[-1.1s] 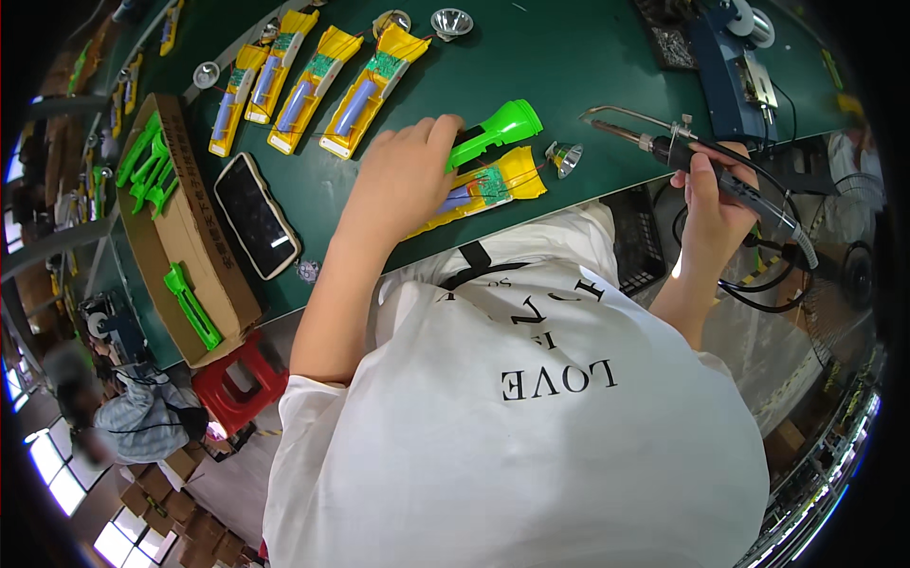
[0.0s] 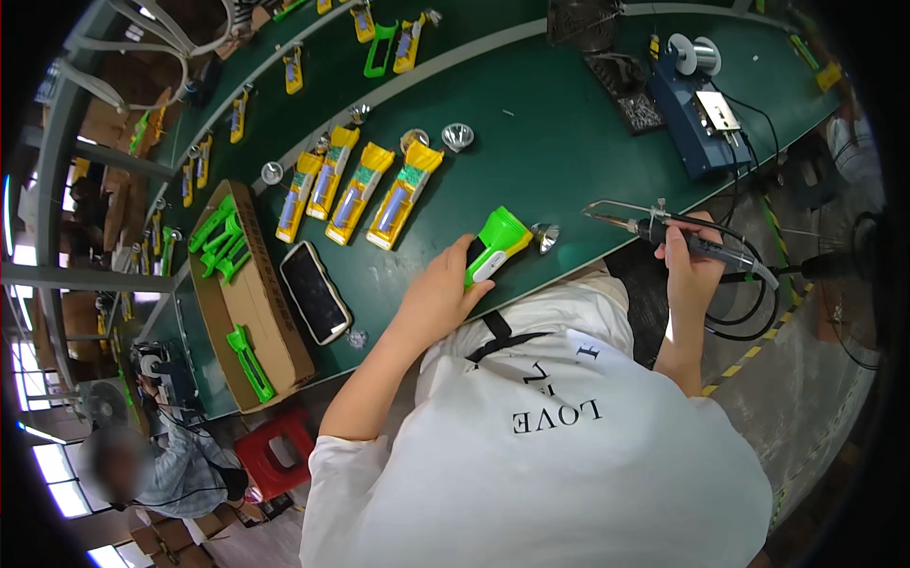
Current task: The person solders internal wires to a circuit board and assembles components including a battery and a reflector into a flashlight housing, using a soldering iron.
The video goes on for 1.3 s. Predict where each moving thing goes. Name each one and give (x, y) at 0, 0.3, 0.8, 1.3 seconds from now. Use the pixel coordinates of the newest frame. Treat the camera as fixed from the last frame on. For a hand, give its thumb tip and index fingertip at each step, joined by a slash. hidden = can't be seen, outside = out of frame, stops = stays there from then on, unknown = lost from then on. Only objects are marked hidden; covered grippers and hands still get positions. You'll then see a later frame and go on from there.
green flashlight housing half: (492, 241) (394, 139) outside (335, 9)
yellow flashlight housing with battery and circuit board: (505, 256) (422, 144) (309, 3) (290, 7)
soldering iron: (682, 241) (698, 227) (649, 183) (613, 164)
wired silver reflector: (546, 236) (520, 147) outside outside
left hand: (486, 283)/(472, 235) (412, 130)/(428, 126) outside (277, 1)/outside
right hand: (666, 230)/(672, 224) (693, 215)/(694, 212) (642, 171)/(639, 173) (604, 153)/(602, 156)

